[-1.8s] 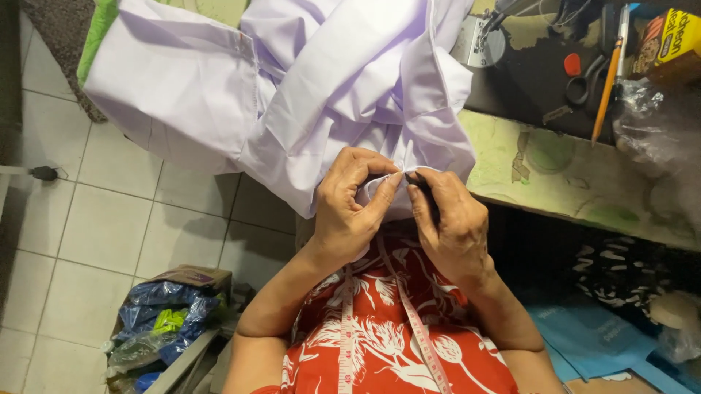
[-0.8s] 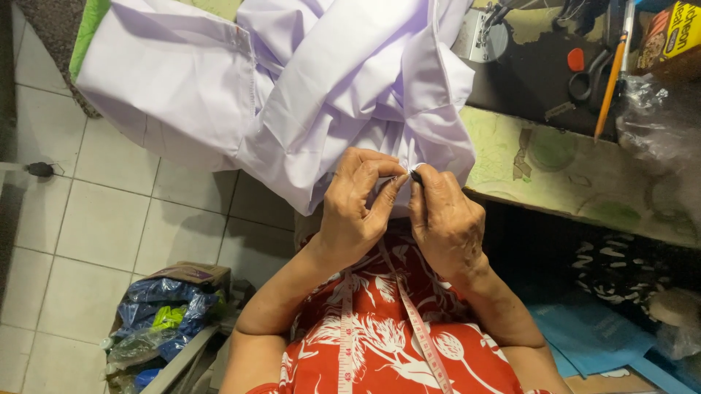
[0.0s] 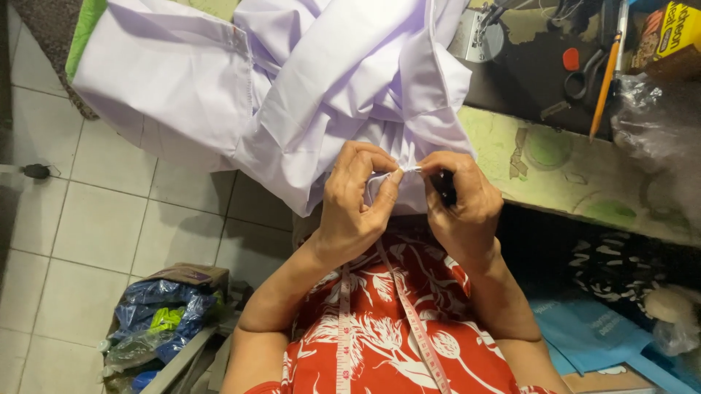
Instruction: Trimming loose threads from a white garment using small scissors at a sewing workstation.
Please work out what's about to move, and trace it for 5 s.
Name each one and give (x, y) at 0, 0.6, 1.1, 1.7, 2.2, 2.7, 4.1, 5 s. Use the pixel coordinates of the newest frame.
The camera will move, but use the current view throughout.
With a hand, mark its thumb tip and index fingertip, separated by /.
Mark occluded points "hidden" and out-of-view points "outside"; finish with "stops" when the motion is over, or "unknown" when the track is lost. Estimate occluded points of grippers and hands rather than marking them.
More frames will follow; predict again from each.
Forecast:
small black thread snips: (446, 186) (424, 188) (421, 185) (419, 183) (411, 182) (409, 182) (442, 196) (445, 197)
right hand: (424, 163)/(422, 170) (416, 191)/(418, 181) (416, 186)/(415, 176) (415, 187)/(413, 176) (413, 185)/(411, 173) (416, 185)/(410, 172) (411, 190)/(421, 169) (419, 196)/(430, 178)

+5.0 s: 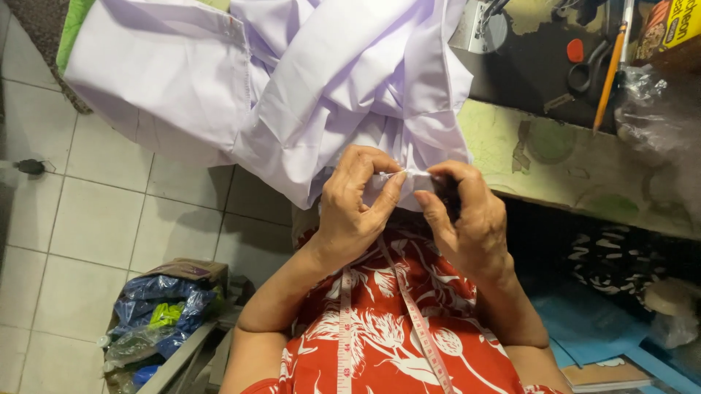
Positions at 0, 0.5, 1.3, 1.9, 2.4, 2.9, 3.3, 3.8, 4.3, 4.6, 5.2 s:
small black thread snips: (448, 193) (424, 185) (415, 179) (441, 190) (428, 192) (421, 184) (419, 184) (411, 179) (446, 188) (445, 183) (471, 182)
right hand: (421, 192)/(432, 173) (417, 184)/(416, 174) (413, 183)/(411, 169) (424, 170)/(424, 174) (417, 192)/(419, 184) (418, 184)/(416, 177) (413, 183)/(413, 172) (418, 178)/(413, 167) (418, 175)/(421, 171) (428, 174)/(426, 170) (442, 181)/(445, 165)

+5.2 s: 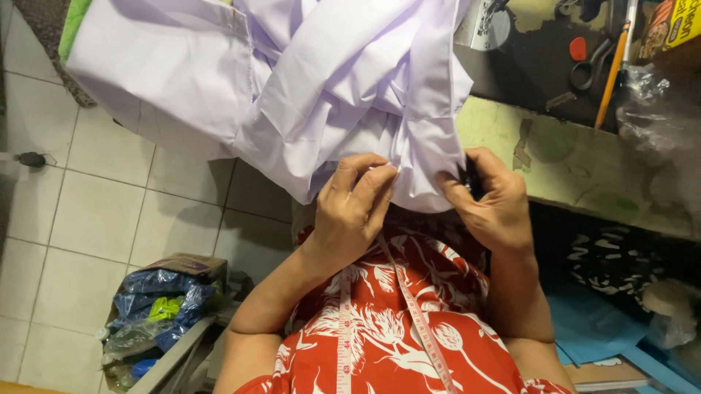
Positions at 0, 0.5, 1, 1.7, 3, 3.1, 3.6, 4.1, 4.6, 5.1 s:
white shirt: (308, 81) (291, 77) (278, 80) (294, 80) (309, 79) (308, 77) (305, 75) (301, 64) (311, 51) (315, 48)
small black thread snips: (472, 178) (408, 198) (362, 69) (469, 130) (452, 148) (458, 149) (463, 140) (472, 102) (484, 88) (481, 98)
left hand: (392, 176)/(394, 171) (393, 210)/(386, 178) (341, 154)/(320, 108) (391, 127)/(380, 111) (416, 122)/(409, 106) (414, 124)/(407, 107) (411, 129)/(410, 111) (421, 109)/(419, 89) (441, 84)/(443, 60) (443, 88)/(443, 63)
right hand: (442, 177)/(447, 162) (366, 220)/(346, 144) (353, 94)/(332, 80) (416, 134)/(420, 117) (423, 130)/(429, 131) (426, 137)/(430, 138) (418, 126)/(424, 119) (429, 104)/(436, 96) (442, 73)/(449, 71) (483, 89)/(486, 113)

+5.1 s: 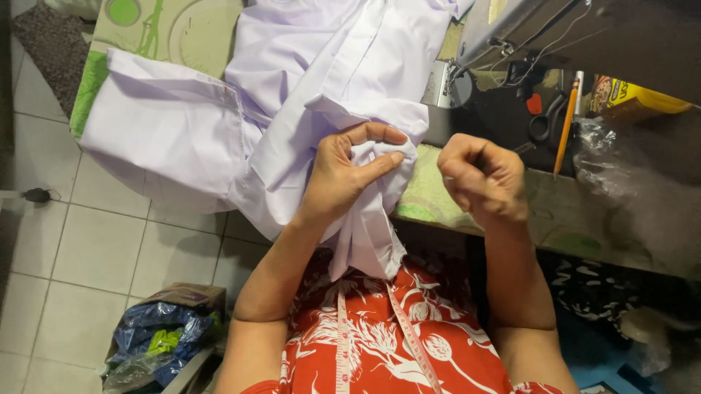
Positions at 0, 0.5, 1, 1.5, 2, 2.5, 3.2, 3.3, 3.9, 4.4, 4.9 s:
small black thread snips: (439, 164) (438, 171) (446, 178) (436, 181) (425, 184) (422, 187) (416, 180) (416, 179) (425, 186) (447, 191) (430, 183)
left hand: (404, 159)/(404, 137) (408, 166)/(407, 143) (396, 158)/(396, 140) (397, 166)/(401, 151) (404, 170)/(400, 149) (404, 169)/(402, 151) stops
right hand: (439, 159)/(443, 179) (412, 152)/(416, 159) (423, 178)/(424, 168) (417, 180)/(417, 171) (408, 180)/(410, 171) (410, 179)/(411, 170) (409, 179)/(407, 166) (409, 179)/(407, 168) (412, 180)/(412, 169) (410, 173)/(428, 163) (411, 165)/(417, 168)

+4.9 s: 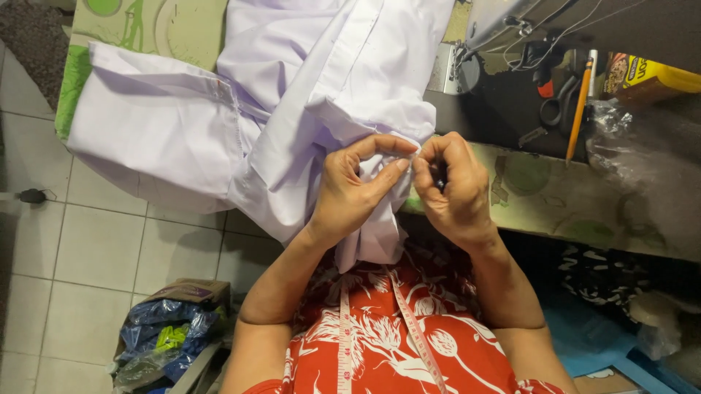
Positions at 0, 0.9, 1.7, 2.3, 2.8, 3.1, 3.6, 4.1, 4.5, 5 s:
small black thread snips: (439, 175) (437, 178) (427, 176) (451, 168) (465, 173) (445, 180) (444, 178) stops
left hand: (407, 162)/(415, 146) (408, 162)/(408, 143) (407, 165)/(413, 149) (410, 167)/(410, 151) (411, 159)/(412, 144) (414, 160)/(415, 144) (413, 157)/(420, 145) (422, 163)/(420, 140) stops
right hand: (419, 156)/(425, 160) (416, 176)/(421, 167) (414, 176)/(418, 172) (415, 170)/(425, 151) (430, 156)/(436, 150) (418, 156)/(423, 154) (445, 182)/(446, 167) (425, 171)/(429, 157) (425, 169)/(428, 157) (428, 178)/(424, 177)

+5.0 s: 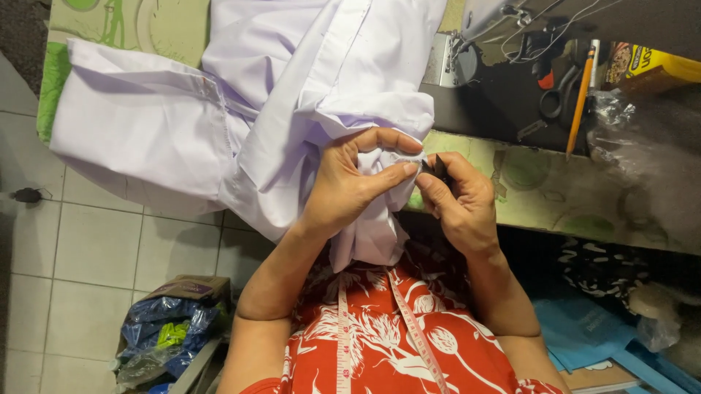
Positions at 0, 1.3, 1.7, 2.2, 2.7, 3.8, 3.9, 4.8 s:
small black thread snips: (439, 171) (438, 181) (436, 181) (473, 171) (456, 190) (444, 179) (442, 177) (474, 162)
left hand: (418, 165)/(417, 140) (408, 175)/(410, 145) (410, 176)/(413, 147) (410, 176)/(414, 148) (407, 161)/(416, 148) (416, 159)/(418, 155) (412, 156)/(416, 153) (422, 170)/(423, 151)
right hand: (422, 176)/(418, 175) (421, 177)/(418, 166) (421, 177)/(420, 168) (455, 171)/(454, 174) (429, 165)/(431, 166) (437, 153)/(443, 158) (434, 149)/(443, 154) (444, 171)/(463, 137)

